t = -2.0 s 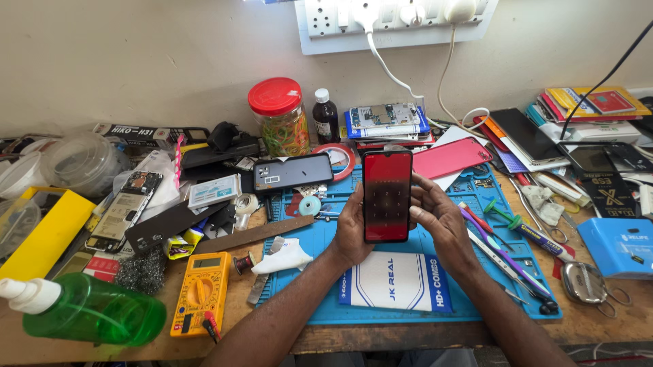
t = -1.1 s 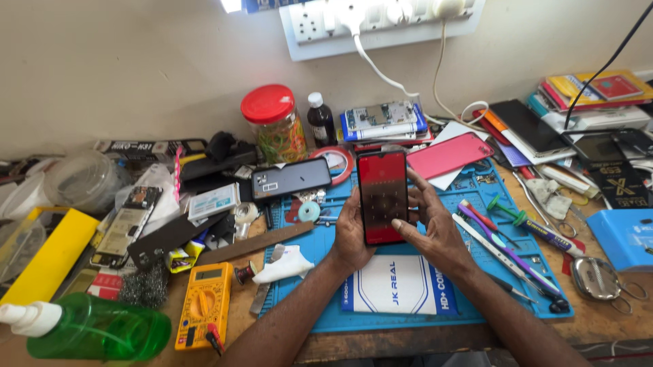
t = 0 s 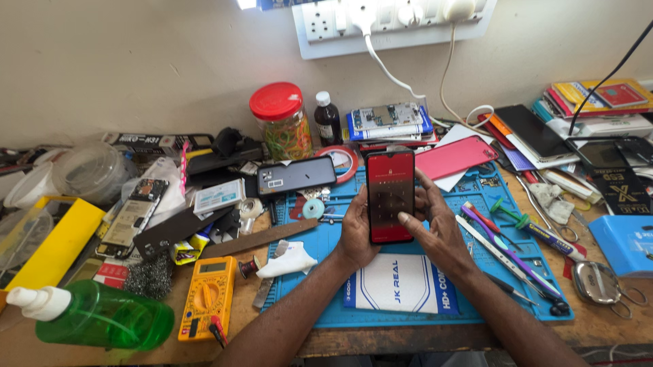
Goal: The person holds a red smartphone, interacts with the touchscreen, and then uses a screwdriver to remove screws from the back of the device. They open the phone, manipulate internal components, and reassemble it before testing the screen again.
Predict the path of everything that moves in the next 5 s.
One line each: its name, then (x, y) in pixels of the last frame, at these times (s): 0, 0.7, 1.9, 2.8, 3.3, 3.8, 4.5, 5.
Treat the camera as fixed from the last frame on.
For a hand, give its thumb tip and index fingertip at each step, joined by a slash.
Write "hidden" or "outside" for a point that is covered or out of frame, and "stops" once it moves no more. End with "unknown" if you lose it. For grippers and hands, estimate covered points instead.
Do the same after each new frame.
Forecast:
red smartphone with exposed battery: (391, 198) (408, 205) (391, 204) (381, 203) (377, 203) (375, 195) stops
left hand: (363, 186)/(403, 187) (380, 198)/(410, 197) (362, 194)/(399, 193) (351, 189)/(397, 190) (344, 188)/(395, 190) (345, 185)/(390, 180) (345, 185)/(378, 181) (341, 184)/(379, 178)
right hand: (401, 218)/(418, 170) (402, 207)/(419, 175) (410, 207)/(419, 173) (404, 226)/(408, 194) (433, 187)/(454, 149) (410, 182)/(398, 155) (389, 188)/(394, 149) (393, 193)/(392, 170)

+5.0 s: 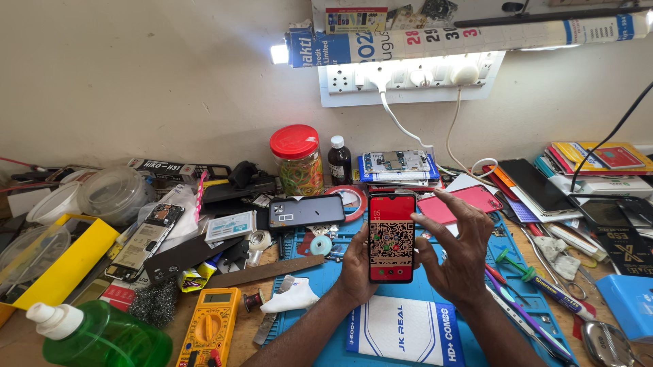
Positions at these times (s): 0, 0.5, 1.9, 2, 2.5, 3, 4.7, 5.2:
red smartphone with exposed battery: (391, 238) (390, 239) (371, 232) (371, 232) (365, 233) (368, 234) (382, 360) (382, 360)
left hand: (363, 225)/(399, 223) (361, 224)/(405, 223) (340, 224)/(380, 222) (340, 224)/(376, 220) (333, 222)/(376, 221) (335, 224)/(370, 217) unknown
right hand: (416, 239)/(415, 218) (424, 233)/(427, 204) (382, 284)/(379, 274) (380, 284)/(381, 278) (384, 271)/(376, 248) (383, 257)/(379, 226) outside unknown

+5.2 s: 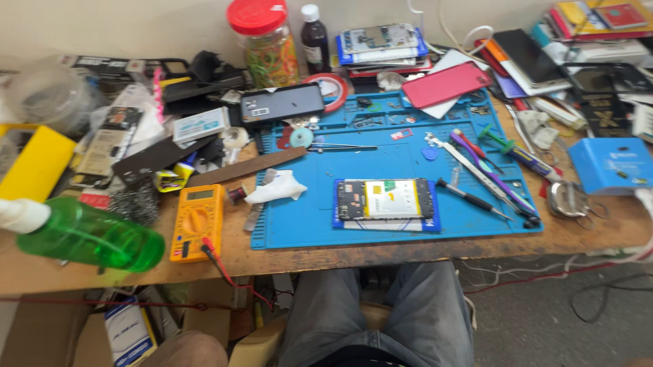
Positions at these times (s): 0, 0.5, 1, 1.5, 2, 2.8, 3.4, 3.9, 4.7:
red smartphone with exposed battery: (384, 200) (384, 200) (377, 191) (391, 184) (383, 182) (366, 172) (382, 183) stops
black and silver precision screwdriver: (472, 199) (472, 199) (472, 199) (473, 174) (414, 95) (401, 100) (472, 159) stops

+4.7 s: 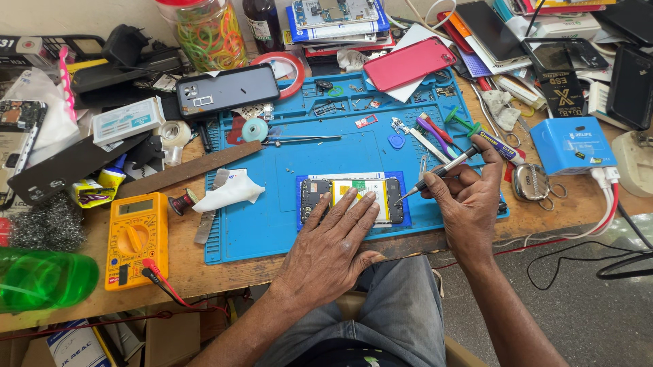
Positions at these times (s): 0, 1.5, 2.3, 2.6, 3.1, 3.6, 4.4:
red smartphone with exposed battery: (352, 202) (355, 204) (362, 212) (365, 217) (365, 217) (361, 219) (355, 210)
black and silver precision screwdriver: (442, 171) (422, 190) (429, 200) (440, 206) (437, 206) (424, 139) (450, 164)
left hand: (383, 261)/(374, 206) (387, 263)/(378, 206) (396, 273)/(386, 214) (399, 279)/(388, 217) (401, 285)/(390, 219) (397, 283)/(381, 218) (391, 278)/(381, 217)
right hand: (428, 176)/(472, 139) (409, 201)/(411, 166) (414, 204)/(421, 167) (422, 205)/(436, 165) (420, 212)/(428, 168) (414, 134)/(441, 94) (447, 159)/(484, 122)

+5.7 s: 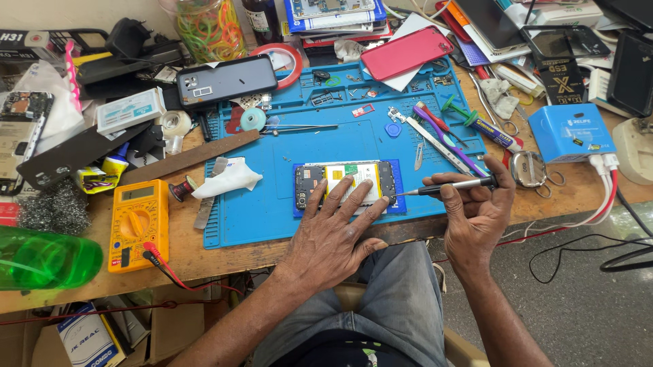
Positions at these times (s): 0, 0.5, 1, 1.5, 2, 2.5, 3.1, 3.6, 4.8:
black and silver precision screwdriver: (447, 187) (447, 188) (449, 189) (427, 184) (404, 178) (402, 178) (398, 176) (398, 175) (379, 93)
left hand: (385, 248)/(385, 201) (384, 249)/(385, 201) (391, 244)/(391, 199) (387, 247)/(384, 200) (379, 249)/(380, 201) (380, 250)/(379, 202) (380, 247)/(381, 199) (378, 246)/(379, 200) (354, 221)/(341, 184)
right hand: (446, 185)/(486, 157) (445, 186)/(485, 159) (446, 186)/(487, 160) (415, 192)/(435, 156) (395, 189)/(399, 149) (394, 192)/(395, 153) (389, 190)/(389, 151) (394, 187)/(394, 150) (373, 93)/(397, 49)

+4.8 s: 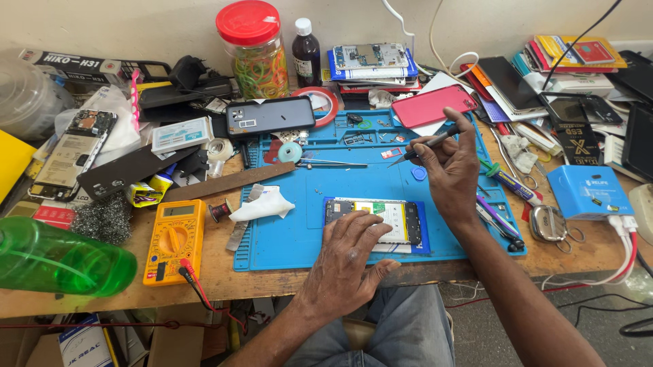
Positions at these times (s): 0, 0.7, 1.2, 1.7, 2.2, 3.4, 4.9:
black and silver precision screwdriver: (424, 147) (446, 168) (454, 172) (468, 225) (466, 224) (466, 229) (451, 228)
left hand: (398, 265)/(387, 228) (398, 196)/(403, 170) (387, 192)/(393, 179) (400, 227)/(395, 197) stops
right hand: (419, 146)/(445, 111) (443, 166)/(475, 129) (450, 171)/(485, 135) (464, 222)/(505, 193) (461, 223)/(502, 194) (459, 227)/(504, 204) (438, 237)/(463, 203)

